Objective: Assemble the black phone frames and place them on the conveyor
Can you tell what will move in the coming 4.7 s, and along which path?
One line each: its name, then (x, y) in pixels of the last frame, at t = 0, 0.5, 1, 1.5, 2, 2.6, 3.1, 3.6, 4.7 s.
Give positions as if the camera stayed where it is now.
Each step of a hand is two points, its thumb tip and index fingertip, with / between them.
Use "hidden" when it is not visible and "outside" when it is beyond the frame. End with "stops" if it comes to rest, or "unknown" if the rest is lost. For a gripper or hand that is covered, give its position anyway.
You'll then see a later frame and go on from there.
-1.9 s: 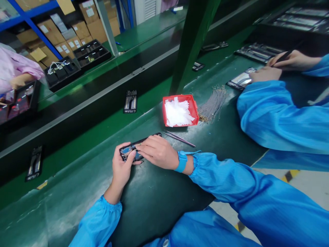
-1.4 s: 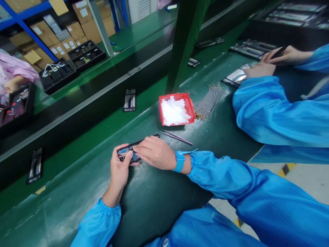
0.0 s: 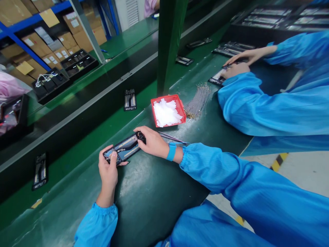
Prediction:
black phone frame: (124, 148) (130, 151) (127, 151) (126, 157) (133, 167) (129, 169) (129, 169) (126, 166) (95, 134)
left hand: (117, 151)/(112, 146) (127, 158)/(118, 153) (123, 155)/(116, 152) (123, 153)/(119, 148) (132, 157)/(126, 150) (130, 158)/(125, 152) (131, 159)/(126, 155) (126, 154)/(121, 147) (101, 138)/(96, 133)
right hand: (140, 140)/(134, 132) (128, 154)/(133, 134) (130, 154)/(131, 137) (131, 156)/(128, 146) (130, 156)/(129, 149) (131, 161)/(121, 151) (133, 162)/(126, 155) (130, 161)/(124, 149) (128, 154)/(127, 145)

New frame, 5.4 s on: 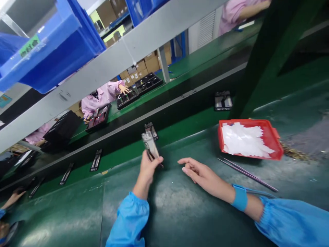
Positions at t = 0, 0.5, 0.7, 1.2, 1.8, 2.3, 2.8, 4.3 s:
black phone frame: (152, 148) (179, 154) (173, 150) (188, 148) (175, 150) (209, 153) (207, 154) (202, 153)
left hand: (160, 155)/(152, 149) (179, 170)/(176, 163) (171, 163)/(170, 158) (173, 163)/(172, 161) (168, 160)/(166, 154) (173, 161)/(167, 154) (180, 164)/(170, 156) (181, 166)/(174, 158)
right hand: (182, 167)/(178, 165) (185, 164)/(191, 169) (181, 171)/(178, 169) (183, 169)/(183, 171) (225, 142)/(212, 131) (196, 159)/(193, 163) (184, 167)/(182, 163) (187, 168)/(182, 165)

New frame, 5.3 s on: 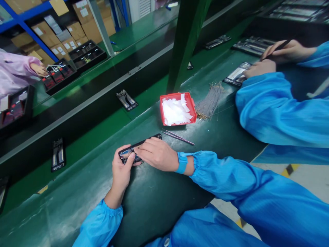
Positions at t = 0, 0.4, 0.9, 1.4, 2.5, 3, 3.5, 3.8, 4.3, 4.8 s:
black phone frame: (138, 150) (137, 149) (129, 146) (132, 144) (138, 148) (131, 153) (132, 162) (135, 165) stops
left hand: (134, 153)/(128, 146) (132, 152)/(127, 146) (121, 147)/(116, 143) (127, 149)/(116, 141) (131, 155)/(123, 150) (126, 150)/(122, 148) (132, 151)/(125, 143) (137, 155)/(130, 148) (134, 154)/(128, 149) (131, 151)/(126, 146)
right hand: (138, 154)/(134, 150) (137, 155)/(133, 150) (138, 149)/(131, 144) (146, 137)/(140, 127) (131, 151)/(138, 130) (135, 152)/(133, 141) (136, 156)/(135, 147) (135, 154)/(134, 147) (136, 156)/(126, 145) (134, 155)/(128, 146)

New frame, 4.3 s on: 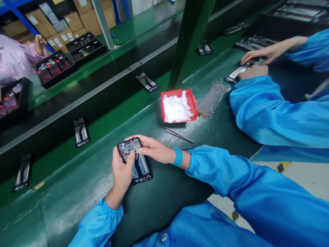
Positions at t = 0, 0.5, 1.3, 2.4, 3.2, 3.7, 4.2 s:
black phone frame: (135, 161) (136, 161) (130, 146) (123, 100) stops
black phone frame: (81, 132) (81, 132) (81, 132) (98, 130) (122, 139) (121, 141) (133, 145)
left hand: (133, 151)/(127, 145) (130, 147)/(125, 143) (129, 147)/(112, 132) (113, 138)/(100, 130) (126, 146)/(124, 143) (126, 144)/(117, 140) (122, 144)/(116, 138)
right hand: (135, 152)/(126, 141) (133, 151)/(127, 143) (135, 140)/(130, 143) (131, 150)/(127, 143) (133, 152)/(133, 152) (175, 106)/(170, 95) (142, 144)/(139, 144)

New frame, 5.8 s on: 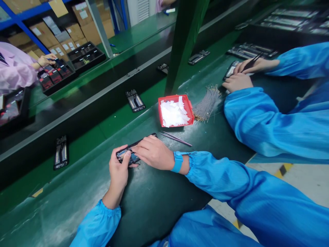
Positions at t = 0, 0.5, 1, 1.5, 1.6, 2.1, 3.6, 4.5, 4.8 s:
black phone frame: (134, 149) (131, 142) (137, 145) (133, 145) (133, 148) (133, 154) (122, 152) (111, 111) (111, 111)
black phone frame: (61, 152) (61, 152) (61, 152) (61, 152) (61, 152) (61, 152) (61, 152) (78, 134) (129, 145)
left hand: (130, 151)/(125, 145) (120, 147)/(115, 142) (129, 153)/(121, 148) (123, 153)/(116, 148) (123, 151)/(117, 147) (132, 152)/(125, 144) (118, 146)/(117, 140) (93, 143)/(67, 136) (123, 148)/(123, 149)
right hand: (135, 153)/(131, 150) (144, 136)/(139, 127) (132, 148)/(138, 127) (130, 154)/(133, 131) (131, 153)/(132, 136) (132, 152)/(132, 145) (132, 153)/(128, 144) (129, 153)/(128, 151) (134, 150)/(134, 147)

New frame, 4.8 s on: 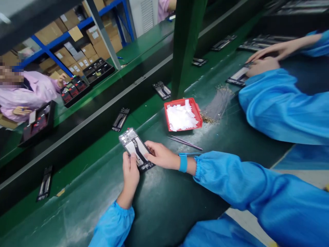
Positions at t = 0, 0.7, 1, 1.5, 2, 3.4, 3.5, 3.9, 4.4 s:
black phone frame: (137, 150) (131, 147) (130, 148) (126, 151) (136, 153) (139, 153) (139, 153) (138, 145) (140, 146)
left hand: (132, 153)/(133, 154) (134, 153)/(133, 148) (133, 153)/(129, 149) (130, 152)/(128, 150) (138, 156)/(131, 144) (141, 153)/(135, 148) (138, 152)/(133, 148) (130, 148)/(125, 144) (132, 150)/(127, 145)
right hand: (143, 154)/(143, 152) (143, 158)/(142, 158) (155, 136)/(155, 138) (152, 153)/(141, 152) (149, 151)/(145, 151) (145, 154)/(142, 152) (145, 155)/(141, 152) (152, 140)/(147, 130) (151, 141)/(146, 131)

